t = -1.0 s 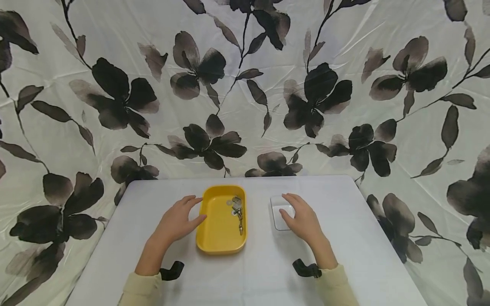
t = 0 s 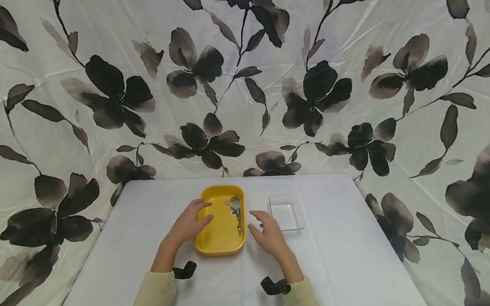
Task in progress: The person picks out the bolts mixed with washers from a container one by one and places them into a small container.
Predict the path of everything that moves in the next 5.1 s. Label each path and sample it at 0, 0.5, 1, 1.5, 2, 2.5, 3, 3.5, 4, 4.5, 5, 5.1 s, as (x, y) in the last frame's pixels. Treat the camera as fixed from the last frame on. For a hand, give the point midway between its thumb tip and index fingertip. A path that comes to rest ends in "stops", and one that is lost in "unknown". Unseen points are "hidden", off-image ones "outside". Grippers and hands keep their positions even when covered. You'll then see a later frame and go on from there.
left hand: (207, 209) (204, 214) (201, 208) (221, 190) (229, 191) (231, 196) (224, 198) (224, 198) (223, 201) stops
right hand: (242, 217) (238, 224) stops

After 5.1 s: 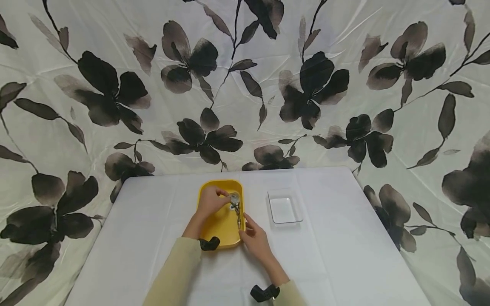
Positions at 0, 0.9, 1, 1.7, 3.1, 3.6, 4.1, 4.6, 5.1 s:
small silver bolt: hidden (236, 199) (237, 198) (240, 197) (266, 202) (280, 201) (285, 205) (287, 204) (274, 222)
left hand: (223, 197) (227, 199) (228, 198) (233, 198) (257, 202) (269, 201) (275, 203) stops
right hand: (235, 220) (241, 216) (246, 211) (279, 194) (289, 205) stops

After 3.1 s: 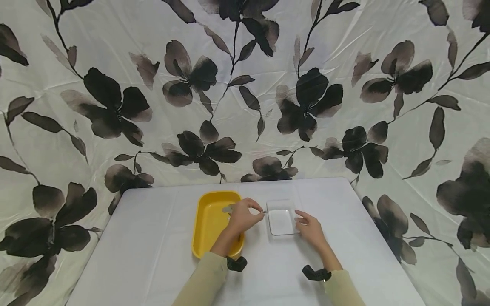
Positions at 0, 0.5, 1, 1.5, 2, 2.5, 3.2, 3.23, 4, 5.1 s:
small silver bolt: (265, 212) (278, 211) (283, 215) (285, 214) (271, 233) stops
left hand: (256, 212) (268, 211) (274, 213) (276, 214) (277, 214) (271, 214) (244, 212) (243, 211) (220, 202) (228, 213)
right hand: (288, 215) (287, 217) (288, 216) (287, 216) (287, 216) (287, 216) (287, 216) (287, 215) (248, 211) (234, 225)

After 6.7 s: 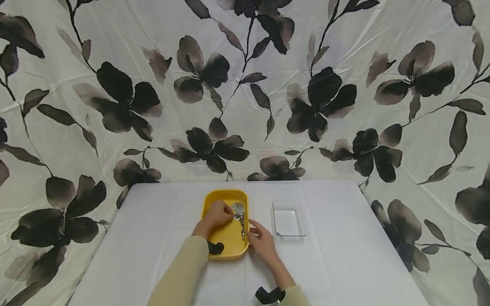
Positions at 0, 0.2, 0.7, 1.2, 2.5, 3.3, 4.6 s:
small silver bolt: hidden hidden hidden (240, 212) (246, 207) (256, 207) (278, 211)
left hand: (227, 215) (227, 215) (228, 210) (233, 210) (238, 207) (246, 207) (267, 210)
right hand: (241, 224) (241, 226) (240, 225) (241, 224) (241, 224) (282, 205) (294, 214)

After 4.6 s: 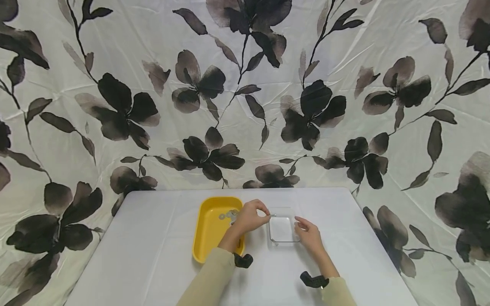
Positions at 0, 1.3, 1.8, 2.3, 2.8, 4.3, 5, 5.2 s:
small silver bolt: (273, 216) (288, 218) (280, 229) stops
left hand: (262, 215) (277, 217) (277, 218) (269, 213) (251, 207) (228, 219) stops
right hand: (288, 219) (288, 220) (288, 220) (287, 220) (274, 209) (234, 227) stops

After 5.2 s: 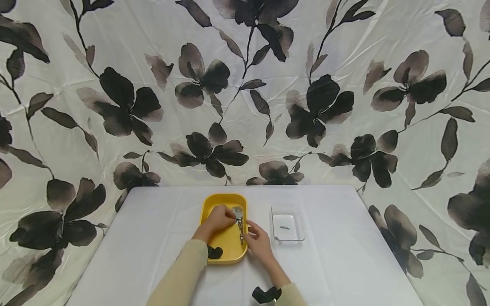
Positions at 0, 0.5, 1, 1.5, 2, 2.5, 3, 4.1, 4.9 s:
small silver bolt: hidden hidden (238, 211) (236, 207) (235, 209) (237, 210) (241, 210) (257, 215) (272, 217)
left hand: (230, 218) (229, 218) (230, 211) (227, 209) (226, 211) (229, 212) (233, 211) (248, 215) (263, 216)
right hand: (238, 225) (238, 225) (238, 225) (237, 225) (238, 226) (237, 226) (255, 214) (295, 215) (292, 220)

